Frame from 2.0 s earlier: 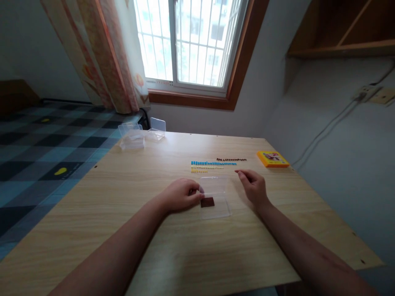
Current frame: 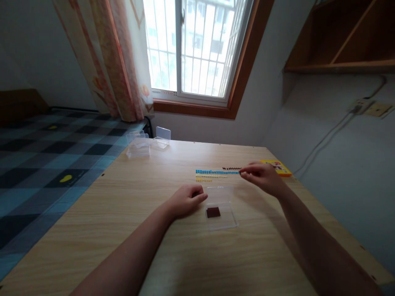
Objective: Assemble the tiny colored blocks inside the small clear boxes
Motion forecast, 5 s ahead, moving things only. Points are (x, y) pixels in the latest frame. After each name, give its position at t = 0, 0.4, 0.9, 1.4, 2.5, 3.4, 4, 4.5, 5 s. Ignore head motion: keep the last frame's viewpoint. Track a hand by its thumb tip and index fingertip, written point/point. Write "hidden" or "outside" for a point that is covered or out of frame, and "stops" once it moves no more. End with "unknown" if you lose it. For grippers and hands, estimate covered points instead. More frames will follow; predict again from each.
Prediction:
tiny brown block: (240, 173) (226, 215) (225, 215) (221, 208) (221, 208) (220, 208) hidden hidden hidden
tiny brown block: hidden hidden (226, 218) (226, 215) (226, 215) (227, 216) (224, 213) (222, 209) (222, 208)
left hand: (207, 196)/(198, 202) (207, 209)/(203, 207) (207, 208)/(204, 209) stops
right hand: (241, 173)/(238, 173) (231, 216)/(227, 221) (231, 216)/(226, 220) (228, 212)/(222, 217) (227, 211)/(222, 215) (234, 215)/(228, 219) (231, 214)/(224, 216) (228, 212)/(224, 216) (228, 211)/(224, 216)

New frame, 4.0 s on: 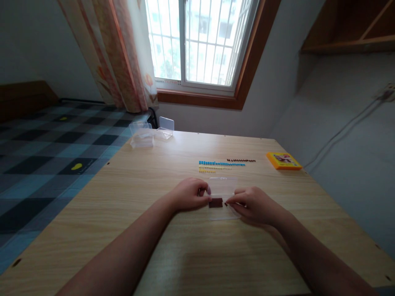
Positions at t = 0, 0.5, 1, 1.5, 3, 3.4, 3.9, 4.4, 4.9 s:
tiny brown block: hidden hidden hidden (228, 159) (227, 159) (230, 158) (231, 209) (225, 208) (228, 207)
tiny brown block: hidden hidden hidden (230, 159) hidden (231, 159) (231, 210) (224, 213) (224, 214)
right hand: (233, 205)/(225, 207) (230, 203)/(226, 207) (230, 203)/(226, 207) (230, 202)/(226, 206) (229, 159)/(227, 159) (232, 156)/(230, 156) (236, 211)/(232, 214) (229, 210)/(226, 215) (232, 205)/(225, 208)

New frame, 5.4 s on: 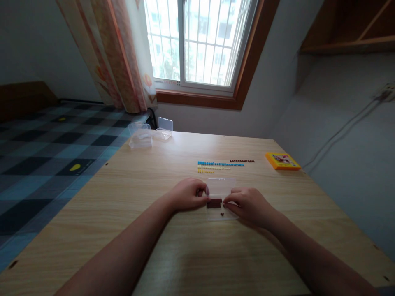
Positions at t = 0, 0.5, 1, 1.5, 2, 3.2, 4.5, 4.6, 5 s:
tiny brown block: (222, 214) (222, 214) (222, 214) (222, 214) (222, 214) (223, 206) (223, 205) stops
right hand: (229, 204)/(226, 208) (227, 207)/(221, 209) (231, 205)/(221, 204) (236, 212)/(226, 218) (236, 210)/(225, 215) (234, 206)/(224, 211) stops

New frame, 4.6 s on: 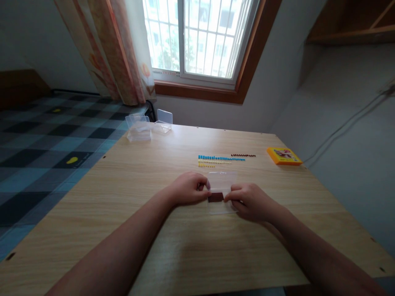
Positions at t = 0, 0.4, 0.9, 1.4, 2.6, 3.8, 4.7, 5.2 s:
tiny brown block: hidden (255, 155) (255, 155) (255, 154) (235, 196) (223, 201) stops
right hand: (234, 201)/(225, 205) (234, 201)/(227, 205) (266, 163)/(258, 160) (258, 160)/(255, 153) (240, 196)/(238, 199) (231, 204)/(224, 207) (229, 204)/(223, 207) (231, 207)/(222, 207)

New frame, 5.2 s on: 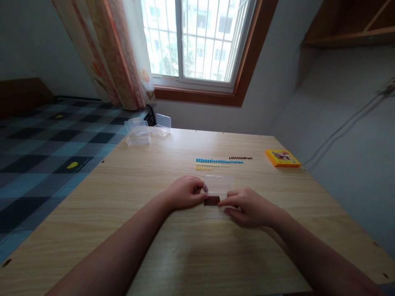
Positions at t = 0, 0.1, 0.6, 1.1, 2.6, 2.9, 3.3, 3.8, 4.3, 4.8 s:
tiny brown block: hidden hidden (252, 158) hidden (235, 196) (225, 199) (224, 199) (222, 198) stops
right hand: (229, 211)/(220, 211) (229, 211)/(220, 211) (236, 192)/(227, 193) (244, 164)/(242, 157) (237, 198)/(235, 201) (229, 203)/(225, 204) (228, 202)/(225, 203) (229, 202)/(223, 206) (227, 202)/(219, 204) (228, 200)/(221, 203)

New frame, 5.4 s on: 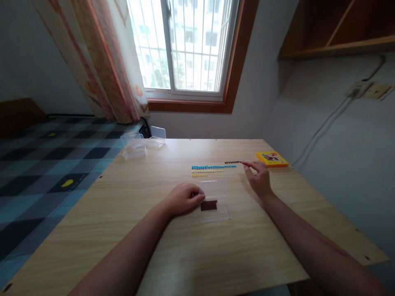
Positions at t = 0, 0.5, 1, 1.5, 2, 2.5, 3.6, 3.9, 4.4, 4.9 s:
tiny brown block: (225, 163) (223, 164) (222, 164) (228, 196) (222, 206) (222, 207) (218, 204) stops
left hand: (204, 197)/(201, 202) (201, 189)/(194, 198) (202, 191)/(194, 199) (203, 200)/(195, 201) (202, 203)/(196, 203) stops
right hand: (246, 165)/(241, 163) (227, 161)/(227, 161) (223, 162)/(220, 163) (229, 194)/(229, 197) (228, 208)/(223, 213) (227, 206)/(221, 208) (225, 206)/(220, 211) stops

